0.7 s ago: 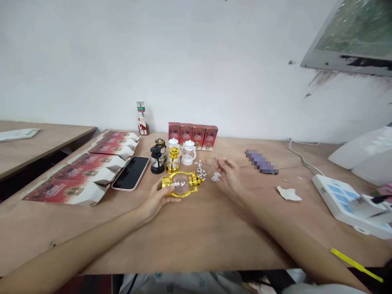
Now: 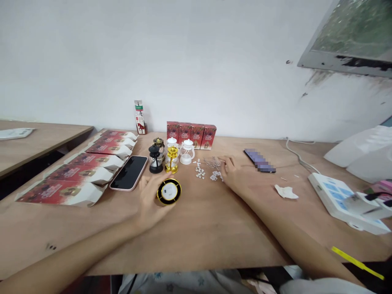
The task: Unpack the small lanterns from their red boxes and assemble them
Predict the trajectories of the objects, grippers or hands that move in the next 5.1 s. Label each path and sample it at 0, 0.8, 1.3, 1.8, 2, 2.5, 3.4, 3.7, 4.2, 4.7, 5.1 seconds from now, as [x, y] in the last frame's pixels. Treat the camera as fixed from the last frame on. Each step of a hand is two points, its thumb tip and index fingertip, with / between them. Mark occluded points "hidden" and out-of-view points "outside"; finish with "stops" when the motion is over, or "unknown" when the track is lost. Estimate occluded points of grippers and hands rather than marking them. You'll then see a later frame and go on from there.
gold mini lantern: [169, 191] [177, 200] [177, 198] [177, 197] [177, 197] [176, 197] [175, 194] [175, 195] [176, 194] [173, 187] [173, 189]
small white battery cover: [170, 191] [182, 199] [181, 198] [180, 198] [181, 197] [182, 197] hidden hidden [180, 193] [191, 177] hidden
left hand: [174, 194]/[171, 175] [178, 202]/[184, 190] [177, 200]/[183, 188] [176, 199]/[183, 187] [176, 198]/[183, 187] [181, 200]/[183, 188] [178, 197]/[182, 181] [179, 198]/[183, 182] [180, 198]/[182, 181] [175, 192]/[177, 176] [176, 195]/[177, 177]
right hand: [222, 164]/[216, 160] [195, 191]/[190, 193] [202, 162]/[202, 165] [202, 168]/[197, 167] [202, 169]/[196, 169] [188, 190]/[187, 191] [182, 198]/[180, 198] [183, 200]/[180, 199] [183, 200]/[179, 200] [195, 182]/[192, 186] [212, 173]/[208, 175]

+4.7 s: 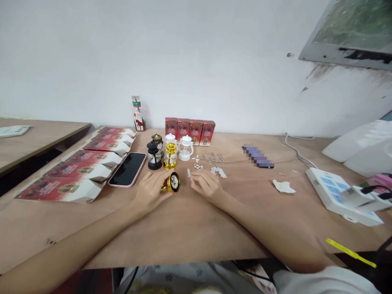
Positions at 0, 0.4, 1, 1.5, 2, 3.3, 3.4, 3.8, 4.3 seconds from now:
gold mini lantern: [171, 183] [172, 185] [177, 187] [205, 166] [203, 168] [202, 167] [202, 167] [201, 166] [204, 165]
left hand: [174, 188]/[175, 172] [174, 190]/[175, 174] [183, 193]/[179, 173] [199, 167]/[200, 160] [195, 167]/[196, 168] [194, 168]/[194, 168] [193, 169]/[194, 169] [194, 170]/[192, 172] [193, 171]/[192, 173]
right hand: [193, 178]/[190, 182] [210, 169]/[207, 171] [180, 197]/[178, 177] [206, 169]/[208, 161] [208, 173]/[206, 162] [208, 172]/[205, 160] [209, 171]/[205, 161] [211, 170]/[206, 161] [214, 170]/[209, 159]

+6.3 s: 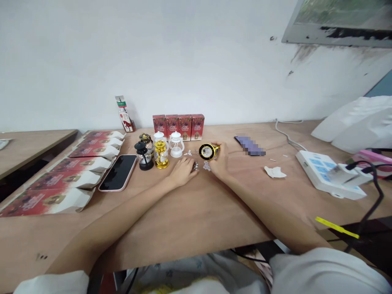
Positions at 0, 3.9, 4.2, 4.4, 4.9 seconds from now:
gold mini lantern: [209, 152] hidden [171, 148] stops
red lantern box: [159, 126] [169, 160] [169, 175] [172, 177] [175, 182]
left hand: [198, 171]/[195, 164] [162, 151]/[167, 138] unknown
right hand: [209, 156]/[211, 147] [162, 163]/[180, 127] [162, 183]/[174, 149] [168, 196]/[175, 166] [167, 200]/[171, 176]

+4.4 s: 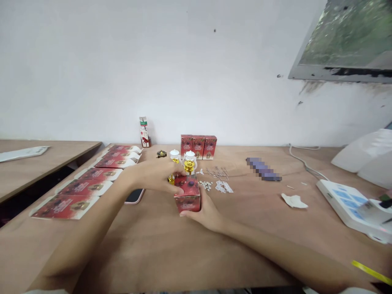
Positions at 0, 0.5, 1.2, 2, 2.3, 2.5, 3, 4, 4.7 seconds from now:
red lantern box: [187, 194] [190, 199] [190, 201] [187, 198] [188, 201] [188, 201] [187, 203] [185, 198] [216, 140]
black mini lantern: hidden hidden hidden hidden hidden hidden [188, 189] [166, 154] [170, 184]
left hand: [182, 189]/[182, 183] [190, 194]/[187, 191] [194, 177]/[190, 178] [183, 152]/[181, 155] [194, 183]/[187, 188] [186, 183]/[179, 190] [187, 193]/[193, 190] [159, 147]/[163, 138] [171, 178]/[172, 176]
right hand: [181, 214]/[190, 182] [181, 217]/[185, 193] [181, 220]/[185, 193] [179, 220]/[185, 193] [179, 220]/[185, 194] [179, 220]/[186, 191] [179, 220]/[186, 193] [182, 214]/[188, 192] [217, 146]/[207, 143]

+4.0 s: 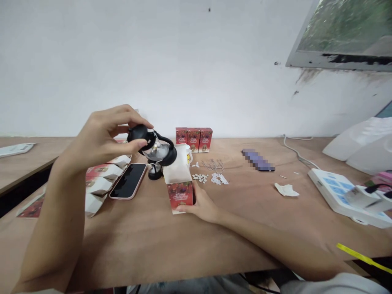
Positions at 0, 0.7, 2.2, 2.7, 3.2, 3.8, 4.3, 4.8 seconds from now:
red lantern box: [180, 192] [209, 131] [190, 111] [192, 119] [191, 119] [193, 113] [188, 119] [193, 126]
black mini lantern: [155, 148] [164, 179] [171, 178] stops
left hand: [148, 140]/[153, 131] [165, 172]/[166, 171] [175, 135]/[160, 128] [173, 134]/[165, 131] [168, 127]/[170, 133] [164, 120]/[176, 129] [169, 135]/[168, 122] [181, 154]/[180, 130]
right hand: [177, 208]/[183, 186] [210, 139]/[201, 135] [185, 127]/[184, 123] [188, 125]/[189, 124] [184, 130]/[187, 118] [185, 131]/[181, 120] [191, 118]/[187, 108] [199, 118]/[195, 116]

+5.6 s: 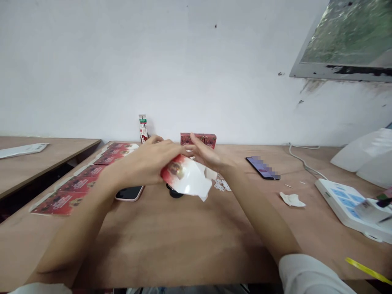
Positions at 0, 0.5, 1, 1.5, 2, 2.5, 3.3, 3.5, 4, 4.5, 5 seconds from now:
red lantern box: [183, 172] [118, 135] [117, 144] stops
black mini lantern: [175, 190] [175, 190] [175, 190] [175, 190] [172, 184] [175, 187] [180, 191] [180, 192] [181, 192] [184, 197] [180, 189]
left hand: [172, 177]/[183, 166] [128, 143]/[124, 134] [117, 148]/[127, 133] [153, 149]/[153, 138] [177, 197]/[170, 181] [180, 200]/[174, 190] [176, 184]/[171, 188] [177, 184]/[171, 189] [177, 184]/[172, 190] [180, 186]/[174, 193] [174, 181]/[170, 186]
right hand: [188, 134]/[173, 151] [197, 138]/[196, 147] [191, 149]/[193, 153] [176, 173]/[177, 163] [173, 193]/[167, 178] [182, 200]/[184, 199] [198, 176]/[202, 188] [196, 179]/[203, 189] [197, 180]/[203, 190] [195, 186]/[203, 193] [197, 184]/[205, 193]

